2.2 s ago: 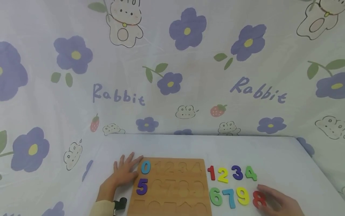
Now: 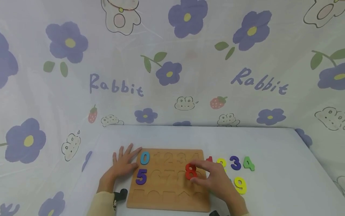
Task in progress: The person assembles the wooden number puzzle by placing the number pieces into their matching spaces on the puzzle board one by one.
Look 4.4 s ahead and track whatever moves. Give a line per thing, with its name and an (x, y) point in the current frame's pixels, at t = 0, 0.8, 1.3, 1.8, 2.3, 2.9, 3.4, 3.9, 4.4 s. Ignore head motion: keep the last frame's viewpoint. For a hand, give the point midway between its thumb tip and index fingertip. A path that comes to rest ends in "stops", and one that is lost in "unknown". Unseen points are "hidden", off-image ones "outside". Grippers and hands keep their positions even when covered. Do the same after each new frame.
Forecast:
red number 8 piece: (191, 172) (182, 179) stops
right hand: (190, 165) (181, 171) (185, 170) (205, 168) (228, 174) (237, 177) (234, 178) (235, 178) (235, 172)

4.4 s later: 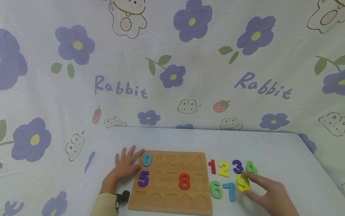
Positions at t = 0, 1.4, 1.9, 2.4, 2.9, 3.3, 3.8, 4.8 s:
yellow number 9 piece: (243, 183) (203, 178) (199, 182) stops
right hand: (238, 176) (202, 171) (198, 175) (200, 174) (218, 176) (229, 181) (226, 183) (223, 184)

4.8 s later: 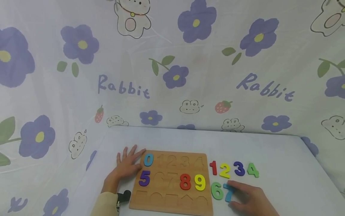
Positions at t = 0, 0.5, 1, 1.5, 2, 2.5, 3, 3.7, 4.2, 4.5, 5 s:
blue number 7 piece: (229, 192) (232, 189) (223, 177) (198, 170) (182, 172) (175, 177) (172, 180) stops
right hand: (224, 185) (226, 183) (219, 171) (197, 165) (182, 166) (174, 171) (171, 173) (185, 171) (208, 175) (219, 177) (223, 180)

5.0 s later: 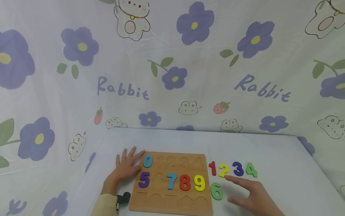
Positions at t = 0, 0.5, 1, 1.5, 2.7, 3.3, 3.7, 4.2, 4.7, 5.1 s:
green number 6 piece: (217, 191) (217, 191) (216, 191) (217, 190) (180, 171) (162, 174) (158, 179) stops
right hand: (222, 180) (216, 182) (214, 184) (213, 183) (181, 164) (165, 167) (161, 171) (160, 173) (182, 167) (221, 164)

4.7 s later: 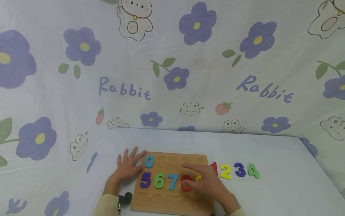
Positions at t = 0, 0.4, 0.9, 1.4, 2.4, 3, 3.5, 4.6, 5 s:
green number 4 piece: (253, 171) (253, 171) (253, 171) (253, 171) (253, 171) (250, 164) (233, 160) (201, 164) (200, 165)
right hand: (184, 167) (222, 165) (252, 165) (253, 165) (247, 165) (246, 158) (231, 155) (201, 158) (199, 159)

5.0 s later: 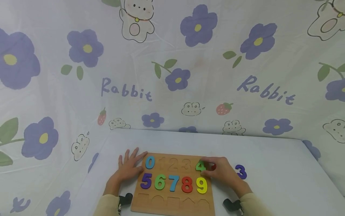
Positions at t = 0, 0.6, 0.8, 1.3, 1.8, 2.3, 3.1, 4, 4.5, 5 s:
purple number 3 piece: (241, 172) (241, 172) (241, 172) (241, 172) (241, 172) (241, 172) (241, 172) (225, 162) (204, 158) (191, 160)
right hand: (200, 160) (200, 160) (204, 159) (222, 159) (238, 162) (239, 164) (235, 165) (222, 156) (204, 153) (191, 155)

